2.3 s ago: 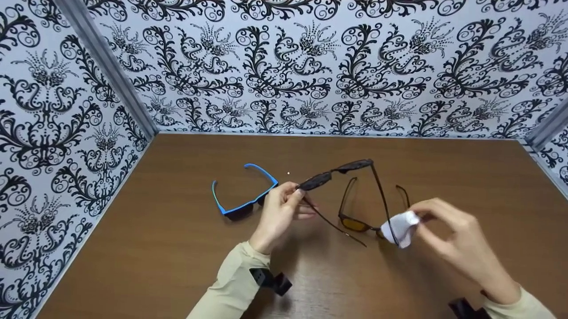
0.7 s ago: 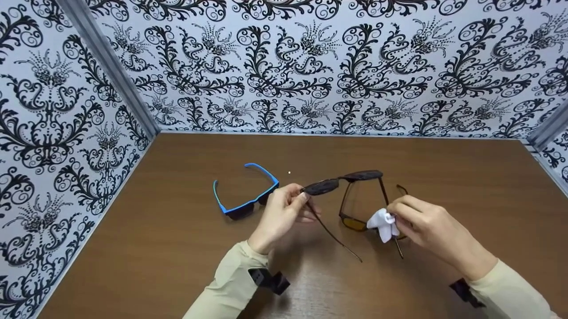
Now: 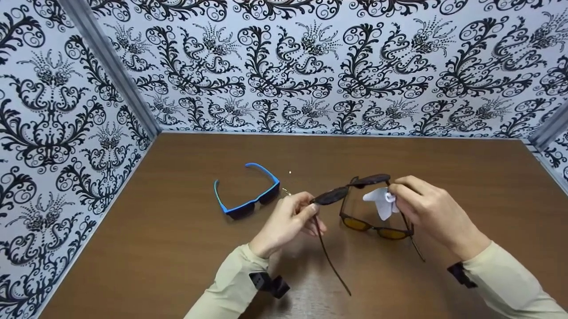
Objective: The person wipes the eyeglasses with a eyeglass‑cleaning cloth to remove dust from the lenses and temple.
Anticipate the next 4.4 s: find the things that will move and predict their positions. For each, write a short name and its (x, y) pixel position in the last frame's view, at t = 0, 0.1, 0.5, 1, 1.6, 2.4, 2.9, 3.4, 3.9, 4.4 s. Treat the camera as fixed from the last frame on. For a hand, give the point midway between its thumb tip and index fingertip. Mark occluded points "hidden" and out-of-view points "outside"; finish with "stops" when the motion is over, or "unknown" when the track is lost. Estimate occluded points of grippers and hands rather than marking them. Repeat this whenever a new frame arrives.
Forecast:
black sunglasses with dark lenses: (351, 188) (353, 192) (354, 193) (339, 180) (345, 183) (365, 190) (371, 191) (362, 186) (352, 178) (344, 174)
white cleaning cloth: (382, 201) (382, 200) (380, 204) (388, 222) (356, 238) (339, 241) (343, 222) (343, 230) (347, 248) (355, 246)
left hand: (323, 213) (324, 216) (323, 218) (312, 207) (320, 210) (334, 213) (342, 213) (335, 212) (323, 204) (319, 203)
right hand: (393, 196) (395, 196) (395, 199) (399, 217) (369, 244) (349, 235) (352, 214) (350, 230) (356, 249) (367, 248)

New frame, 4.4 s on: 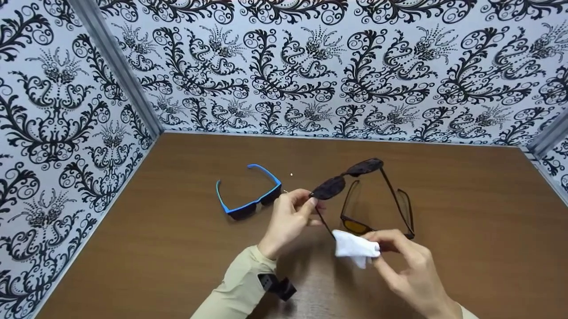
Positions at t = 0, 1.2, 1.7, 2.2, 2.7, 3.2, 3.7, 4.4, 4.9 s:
black sunglasses with dark lenses: (346, 177) (355, 178) (355, 182) (356, 184) (352, 168) (347, 166) (346, 170) (334, 168) (329, 167)
white cleaning cloth: (357, 248) (336, 232) (332, 218) (333, 213) (332, 208) (337, 208) (325, 197) (312, 194) (318, 203)
left hand: (321, 205) (333, 204) (333, 196) (334, 195) (330, 177) (326, 176) (324, 179) (310, 176) (307, 174)
right hand: (369, 250) (341, 228) (339, 214) (339, 205) (345, 204) (348, 203) (332, 192) (318, 190) (328, 198)

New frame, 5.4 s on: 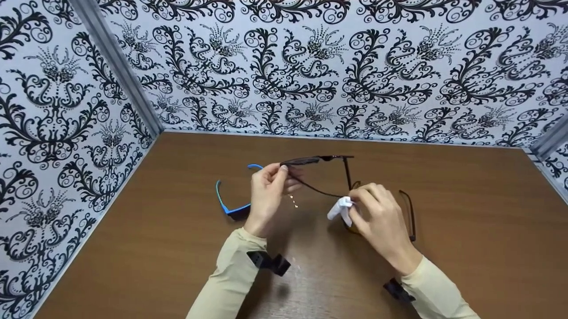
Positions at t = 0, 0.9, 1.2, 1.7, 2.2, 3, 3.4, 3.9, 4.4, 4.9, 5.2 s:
black sunglasses with dark lenses: (318, 162) (310, 158) (325, 180) (330, 207) (326, 201) (319, 178) stops
amber-lens glasses: (355, 229) (355, 229) (355, 229) (355, 229) (355, 229) (355, 229) (355, 229) (389, 233) (398, 211) (372, 166) (366, 164)
white cleaning cloth: (341, 209) (388, 195) (379, 190) (375, 191) (375, 190) (384, 184) (390, 185) (396, 184) (415, 182) (397, 186) (371, 178)
blue-framed sunglasses: (244, 207) (244, 207) (244, 207) (244, 207) (254, 199) (252, 193) stops
left hand: (294, 170) (296, 161) (317, 182) (327, 223) (326, 232) (336, 219) (346, 219) (351, 224) (354, 208) (339, 186) (340, 188)
right hand: (353, 203) (408, 188) (395, 182) (390, 184) (390, 183) (397, 177) (406, 177) (413, 177) (435, 174) (409, 172) (377, 167)

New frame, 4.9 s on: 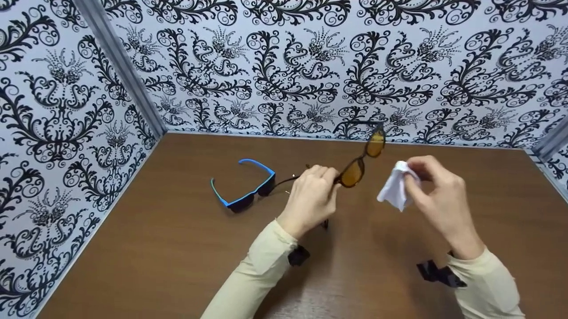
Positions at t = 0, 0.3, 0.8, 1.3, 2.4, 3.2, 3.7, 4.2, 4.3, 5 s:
amber-lens glasses: (363, 157) (361, 156) (350, 153) (358, 161) (352, 160) (348, 163) (359, 171) (348, 175) (349, 177) (348, 181)
white cleaning cloth: (397, 186) (371, 178) (347, 187) (364, 177) (347, 202) (357, 198) (347, 200) (378, 193) (384, 188) (363, 190)
left hand: (340, 185) (340, 188) (336, 189) (341, 195) (334, 195) (331, 197) (336, 204) (325, 206) (324, 209) (318, 210)
right hand: (409, 172) (377, 167) (347, 184) (360, 172) (345, 196) (353, 196) (348, 197) (377, 188) (384, 181) (361, 185)

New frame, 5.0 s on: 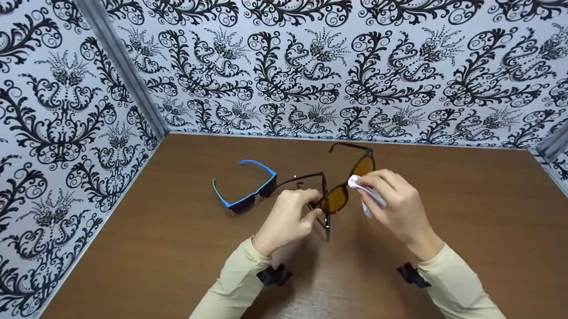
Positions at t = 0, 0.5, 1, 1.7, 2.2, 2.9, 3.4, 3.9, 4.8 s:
amber-lens glasses: (349, 183) (354, 194) (348, 192) (348, 194) (352, 193) (354, 179) (353, 156) (364, 155) (375, 164)
white cleaning cloth: (365, 191) (382, 179) (380, 188) (378, 191) (367, 200) (376, 199) (356, 198) (364, 179) (359, 181)
left hand: (319, 212) (322, 220) (317, 218) (317, 219) (321, 217) (325, 208) (336, 195) (348, 191) (350, 201)
right hand: (363, 186) (379, 175) (379, 183) (377, 187) (366, 195) (374, 195) (370, 198) (377, 185) (367, 181)

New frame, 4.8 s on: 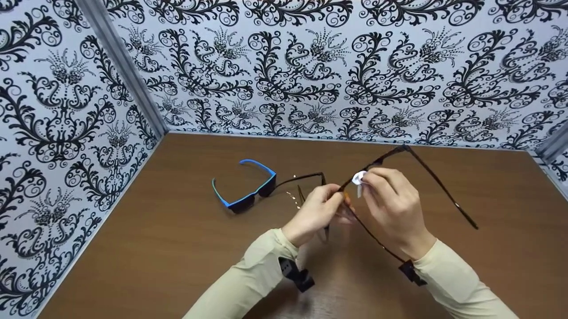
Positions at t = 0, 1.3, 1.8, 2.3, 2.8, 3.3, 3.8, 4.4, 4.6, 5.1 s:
amber-lens glasses: (375, 164) (370, 180) stops
white cleaning cloth: (359, 181) (355, 188) (356, 185) (362, 189) (358, 195) (357, 190) (359, 193) (361, 190) (352, 197) (354, 194)
left hand: (350, 202) (350, 212) (348, 212) (351, 211) (349, 208) (351, 212) (347, 210) (353, 213) (352, 210) (350, 216)
right hand: (367, 181) (358, 191) (359, 185) (363, 190) (358, 196) (357, 190) (359, 191) (362, 189) (350, 197) (353, 194)

